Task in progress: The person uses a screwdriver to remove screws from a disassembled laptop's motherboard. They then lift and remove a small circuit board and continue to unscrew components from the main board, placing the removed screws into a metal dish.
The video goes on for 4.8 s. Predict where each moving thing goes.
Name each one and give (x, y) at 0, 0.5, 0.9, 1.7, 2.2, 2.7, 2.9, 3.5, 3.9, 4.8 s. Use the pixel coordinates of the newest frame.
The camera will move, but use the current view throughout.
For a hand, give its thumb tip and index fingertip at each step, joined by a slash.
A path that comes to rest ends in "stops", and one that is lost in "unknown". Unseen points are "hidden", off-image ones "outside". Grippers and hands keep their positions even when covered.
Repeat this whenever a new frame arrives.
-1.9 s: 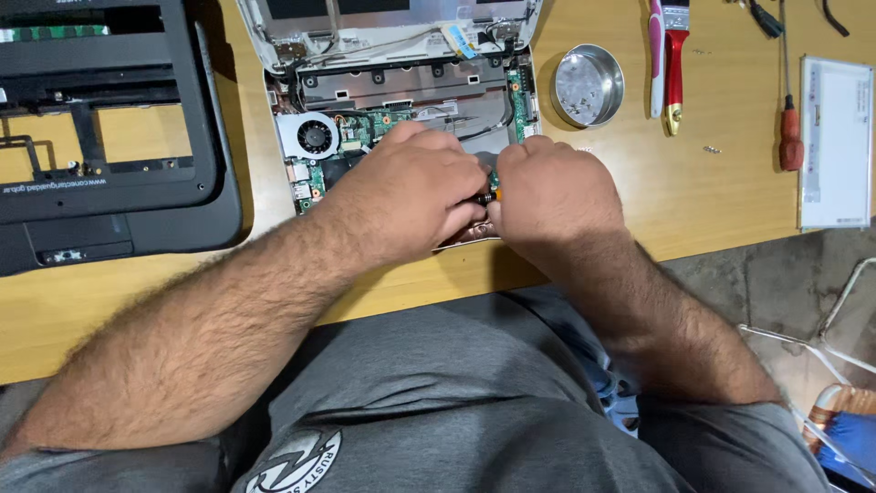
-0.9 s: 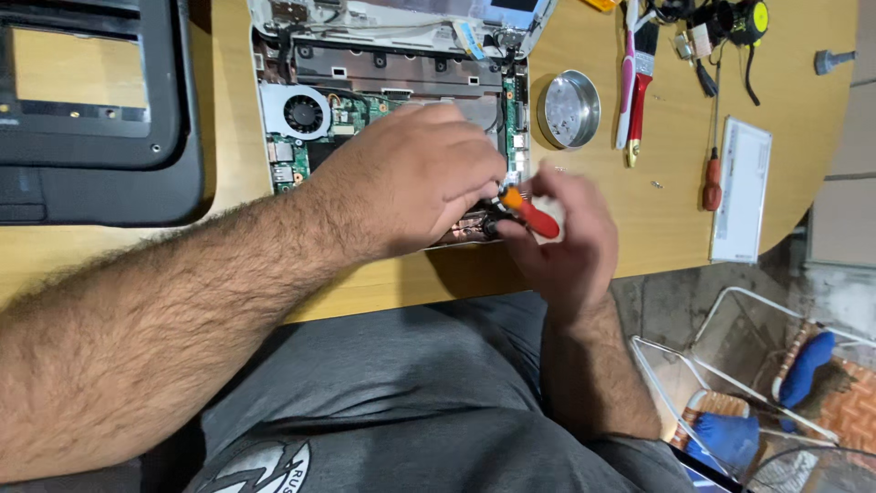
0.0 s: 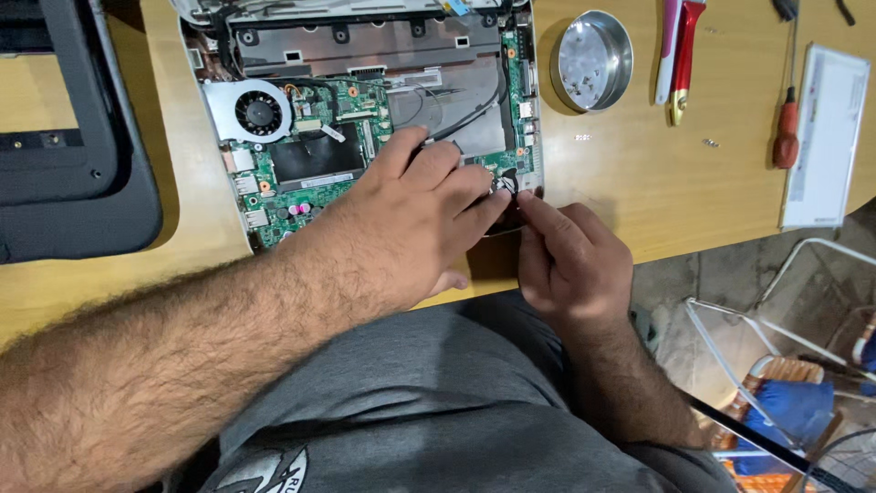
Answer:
left hand: (464, 290)/(503, 191) (465, 292)/(508, 187) (464, 289)/(504, 186) (466, 287)/(504, 186) (465, 261)/(506, 185) (473, 264)/(523, 194) stops
right hand: (533, 220)/(524, 197) (532, 224)/(528, 197) (533, 226)/(526, 200) (530, 228)/(527, 197) (552, 226)/(548, 196) (565, 183)/(554, 173) (564, 173)/(572, 191) (571, 173)/(580, 194) (547, 166)/(557, 184) (544, 170)/(548, 181)

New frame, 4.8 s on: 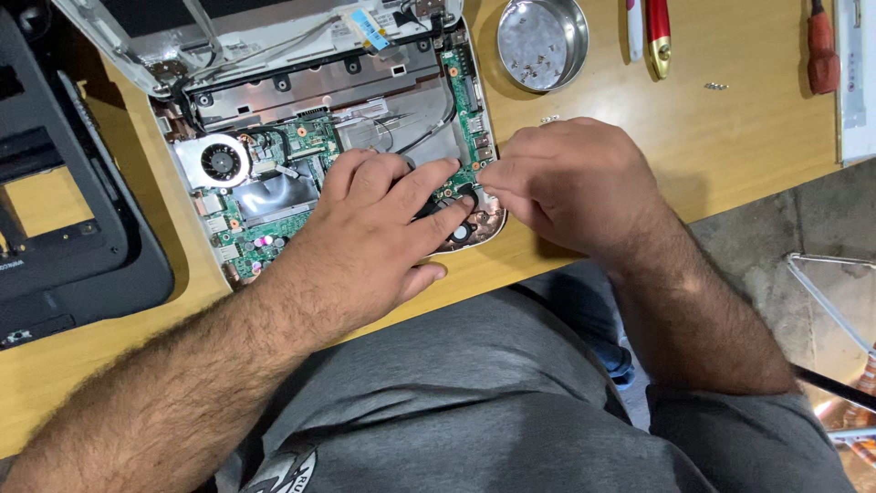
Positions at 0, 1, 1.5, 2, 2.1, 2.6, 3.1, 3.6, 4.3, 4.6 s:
red and orange precision screwdriver: hidden hidden (500, 181) (484, 195) (484, 195) (502, 220) (553, 188) (605, 141) (473, 190) (469, 190)
left hand: (434, 278)/(462, 202) (438, 280)/(462, 201) (436, 277)/(455, 203) (434, 258)/(423, 218) (431, 253)/(420, 220) (431, 246)/(416, 232) (411, 231)/(422, 231) (402, 229)/(408, 234) (396, 233)/(403, 223) (400, 228)/(411, 216)
right hand: (489, 180)/(497, 190) (485, 177)/(510, 193) (479, 186)/(477, 172) (475, 193)/(464, 186) (470, 196)/(467, 196) (483, 229)/(487, 217) (557, 197)/(549, 174) (585, 153)/(677, 114) (469, 197)/(480, 165) (464, 194)/(472, 166)

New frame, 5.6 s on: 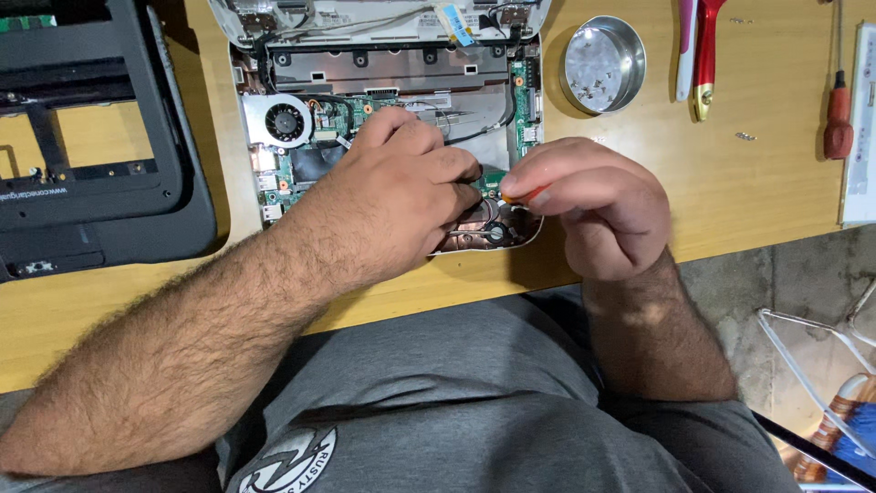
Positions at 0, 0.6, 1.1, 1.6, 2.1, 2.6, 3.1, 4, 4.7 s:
right hand: (578, 194)/(535, 208) (571, 192)/(536, 186) (533, 225)/(544, 196) (536, 201)/(551, 188) (561, 187)/(564, 165) (571, 189)/(549, 174) (529, 204)/(538, 184) (548, 198)/(548, 180) (555, 197)/(531, 191)

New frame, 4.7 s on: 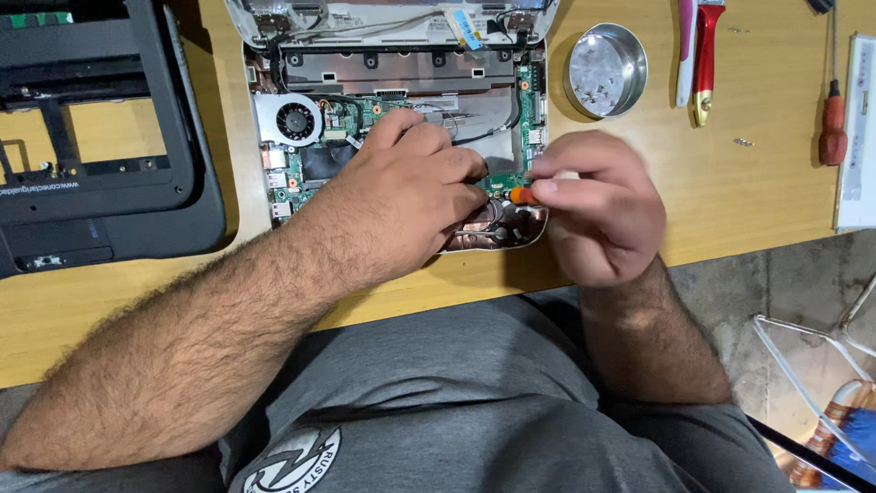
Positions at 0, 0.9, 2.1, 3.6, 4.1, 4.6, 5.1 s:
right hand: (561, 196)/(539, 190) (591, 206)/(550, 196) (548, 198)/(555, 190) (537, 208)/(546, 190) (570, 185)/(557, 188) (569, 193)/(557, 186) (564, 205)/(557, 195)

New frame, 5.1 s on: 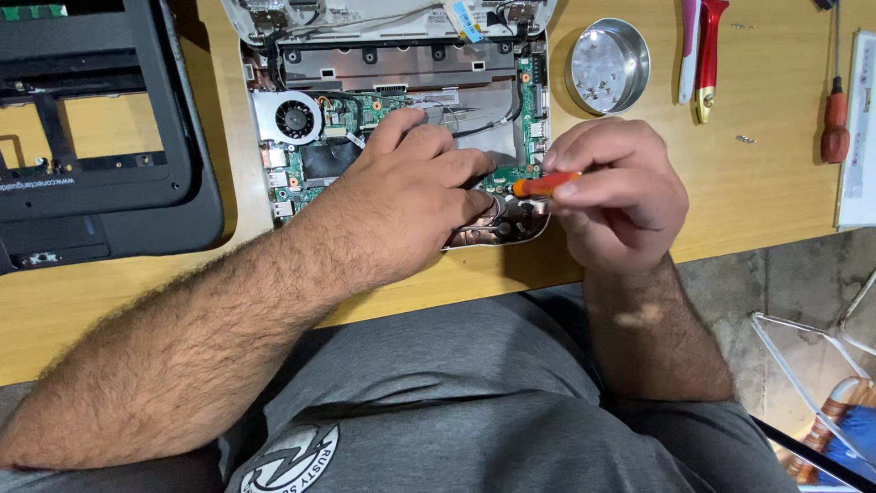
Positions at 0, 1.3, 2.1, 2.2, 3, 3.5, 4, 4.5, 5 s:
red and orange precision screwdriver: (541, 185) (534, 189) (536, 184) (535, 190) (545, 184) (606, 177) (639, 62) (613, 38) (611, 33)
left hand: (464, 210)/(489, 205) (462, 221)/(487, 203) (462, 216)/(489, 206) (457, 217)/(486, 206) (462, 212)/(481, 204) (444, 218)/(487, 209) (447, 220)/(466, 202) (461, 227)/(471, 157) (462, 223)/(471, 165)
right hand: (565, 203)/(559, 193) (549, 212)/(558, 183) (577, 184)/(556, 177) (536, 197)/(555, 185) (574, 187)/(578, 180) (650, 165)/(656, 158) (648, 61)/(679, 17) (615, 24)/(635, 6) (616, 28)/(637, 12)

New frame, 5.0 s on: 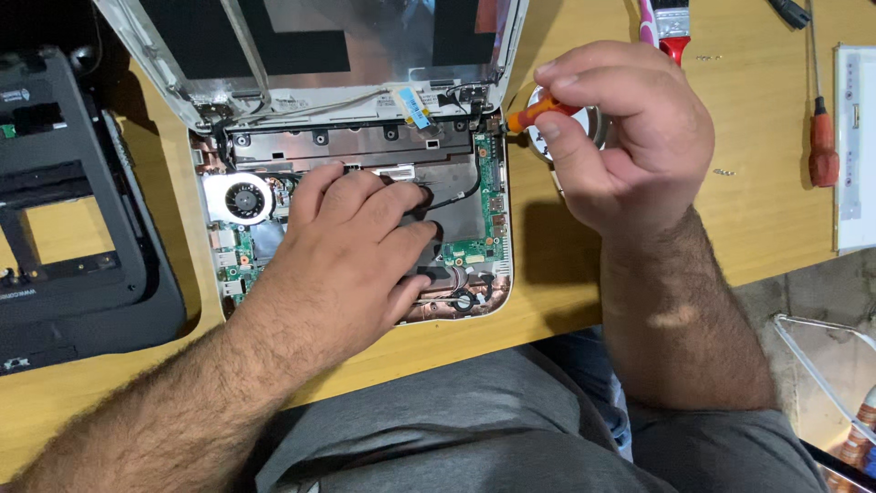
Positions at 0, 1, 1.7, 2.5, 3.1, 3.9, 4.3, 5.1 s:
red and orange precision screwdriver: (541, 110) (518, 109) (516, 119) (512, 94) (509, 102) (515, 92) (522, 84) (519, 86)
left hand: (422, 292)/(424, 236) (423, 288)/(432, 244) (423, 290)/(428, 248) (420, 281)/(426, 244) (419, 279)/(428, 240) stops
right hand: (546, 103)/(562, 89) (524, 100)/(538, 88) (558, 116)/(522, 111) (554, 83)/(529, 67) (529, 92)/(534, 76) (530, 90)/(544, 44) (553, 83)/(552, 33) (554, 90)/(532, 43)

